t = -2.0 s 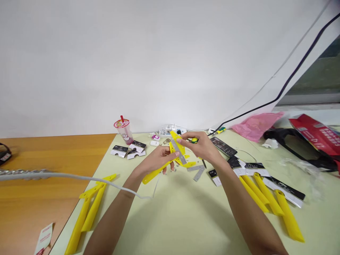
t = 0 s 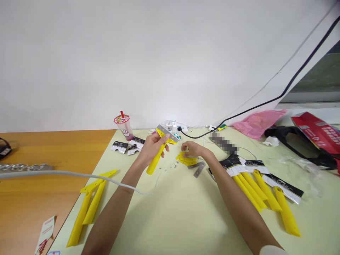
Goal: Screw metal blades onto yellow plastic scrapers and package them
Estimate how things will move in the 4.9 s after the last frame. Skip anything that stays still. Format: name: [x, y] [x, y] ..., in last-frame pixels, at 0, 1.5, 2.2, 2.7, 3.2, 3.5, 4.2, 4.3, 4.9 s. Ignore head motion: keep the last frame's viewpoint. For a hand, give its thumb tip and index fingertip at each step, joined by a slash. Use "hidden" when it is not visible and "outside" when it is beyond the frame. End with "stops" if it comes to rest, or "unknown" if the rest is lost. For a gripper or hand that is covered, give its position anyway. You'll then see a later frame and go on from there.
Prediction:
yellow scraper with metal blade: [160, 149] [163, 150] [166, 153] [166, 155] [166, 153] [165, 153] [159, 143] [155, 141] [153, 138]
green and yellow screwdriver: [185, 149] [201, 145] [194, 146] [191, 143] [194, 141] [196, 141] [194, 139] [190, 146] [186, 150]
yellow plastic clamp plate: [181, 155] [187, 131] [172, 137] [170, 137] [171, 137] [173, 138] [166, 131] [160, 127] [155, 125]
left hand: [174, 135]/[170, 138] [176, 137]/[173, 137] [176, 137]/[174, 137] [179, 139]/[176, 138] [176, 137]/[176, 138] [178, 141]/[178, 136] [169, 135]/[168, 132] [164, 130]/[161, 128] [159, 127]/[158, 126]
right hand: [184, 156]/[183, 152] [186, 127]/[185, 122] [176, 131]/[178, 135] [175, 132]/[179, 138] [175, 136]/[177, 136] [177, 137]/[177, 140] [180, 138]/[180, 141] [181, 148]/[180, 150] [178, 168]/[175, 168]

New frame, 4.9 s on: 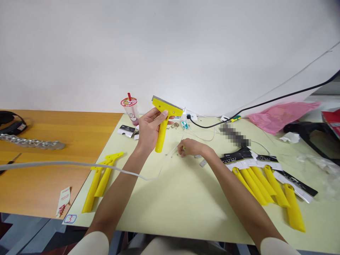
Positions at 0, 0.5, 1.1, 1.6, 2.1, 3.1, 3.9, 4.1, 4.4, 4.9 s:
yellow scraper with metal blade: [164, 123] [167, 128] [179, 146] [180, 147] [179, 148] [166, 128] [167, 131] [170, 133] [174, 134] [174, 138]
green and yellow screwdriver: [195, 139] [191, 142] [207, 130] [207, 131] [207, 131] hidden [193, 139] [220, 125] [237, 123] [208, 128]
yellow plastic clamp plate: [167, 108] [173, 114] [193, 134] [194, 135] [194, 136] [173, 112] [175, 117] [178, 118] [182, 120] [182, 120]
left hand: [172, 111]/[169, 110] [177, 116]/[174, 116] [198, 136]/[195, 136] [201, 138]/[196, 138] [200, 141]/[198, 139] [176, 114]/[173, 114] [179, 119]/[175, 118] [181, 121]/[178, 119] [185, 121]/[182, 121] [188, 124]/[186, 123]
right hand: [184, 156]/[182, 156] [186, 146]/[185, 148] [192, 127]/[191, 130] [192, 130]/[191, 132] [193, 131]/[194, 130] [180, 156]/[179, 155] [182, 143]/[183, 145] [200, 119]/[201, 123] [216, 109]/[216, 114] [188, 125]/[191, 127]

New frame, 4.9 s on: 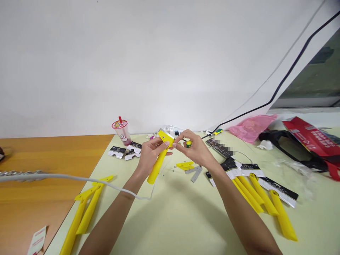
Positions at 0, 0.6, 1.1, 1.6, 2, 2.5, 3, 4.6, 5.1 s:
yellow scraper with metal blade: [161, 156] [160, 157] [162, 156] [168, 147] [170, 147] [168, 156] [171, 158] [166, 135] [155, 138]
green and yellow screwdriver: [189, 145] [192, 150] [190, 153] [193, 152] [195, 152] [204, 144] [206, 146] hidden [155, 212]
yellow plastic clamp plate: [166, 140] [169, 142] [172, 145] [175, 141] [177, 142] hidden hidden hidden hidden
left hand: [171, 142]/[171, 141] [173, 145]/[172, 142] [174, 148]/[170, 136] [166, 152]/[180, 141] [170, 152]/[181, 146] [175, 146]/[171, 142] [176, 149]/[173, 144] [165, 125]/[166, 114] [158, 129]/[155, 117]
right hand: [172, 143]/[175, 144] [172, 146]/[174, 147] [171, 143]/[173, 145] [174, 140]/[176, 142] [177, 136]/[176, 135] [183, 137]/[182, 140] [184, 138]/[186, 143] unknown

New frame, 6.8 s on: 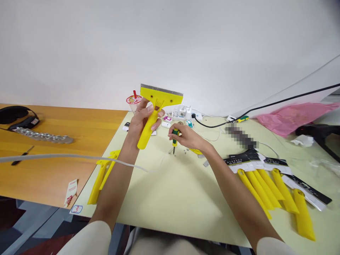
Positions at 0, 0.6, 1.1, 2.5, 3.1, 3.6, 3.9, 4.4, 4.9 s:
yellow scraper with metal blade: [153, 115] [154, 116] [155, 116] [180, 136] stops
green and yellow screwdriver: [175, 140] [172, 139] [172, 139] [227, 103] [220, 105] stops
left hand: [151, 100]/[150, 95] [152, 101]/[151, 92] [151, 100]/[151, 91] [187, 125]/[186, 120] [188, 127]/[187, 119] [187, 126]/[186, 120] [187, 126]/[186, 120] stops
right hand: [169, 134]/[170, 135] [167, 135]/[167, 136] [167, 135]/[168, 136] [242, 85]/[239, 90] [231, 89]/[229, 93] [231, 90]/[229, 94] [230, 90]/[228, 94] [228, 94]/[228, 95] [225, 96]/[227, 96]

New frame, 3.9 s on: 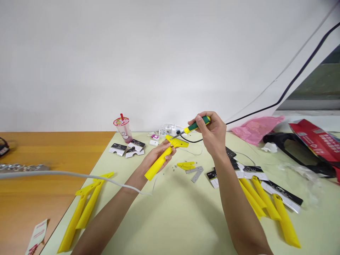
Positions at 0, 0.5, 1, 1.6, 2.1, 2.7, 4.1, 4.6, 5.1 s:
yellow scraper with metal blade: [165, 154] [166, 155] [166, 155] [167, 157] [165, 146] [156, 148] [144, 176] [146, 157] [146, 152]
green and yellow screwdriver: [193, 127] [192, 128] [191, 129] [190, 131] [204, 128] [202, 137] hidden [227, 154] [209, 139]
left hand: [171, 144]/[170, 139] [172, 145]/[169, 141] [173, 145]/[170, 141] [175, 145]/[172, 142] [173, 130]/[168, 128] [167, 133]/[161, 130] [164, 158]/[154, 144] [161, 141]/[151, 132] [160, 133]/[150, 125]
right hand: [197, 115]/[198, 117] [194, 120]/[196, 119] [193, 121]/[195, 120] [189, 132]/[185, 125] [198, 132]/[206, 121] [200, 144]/[217, 132] unknown

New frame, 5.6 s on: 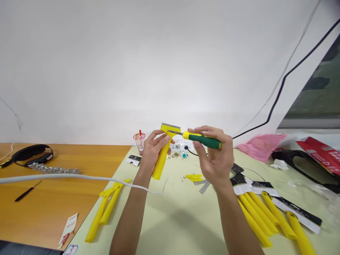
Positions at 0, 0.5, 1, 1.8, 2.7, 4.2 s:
left hand: [172, 137]/[165, 134] [172, 137]/[166, 135] [177, 139]/[173, 137] stops
right hand: [195, 144]/[204, 135] [197, 143]/[206, 132] [200, 139]/[209, 135] [195, 141]/[202, 136] [193, 140]/[197, 134] [194, 134]/[207, 134]

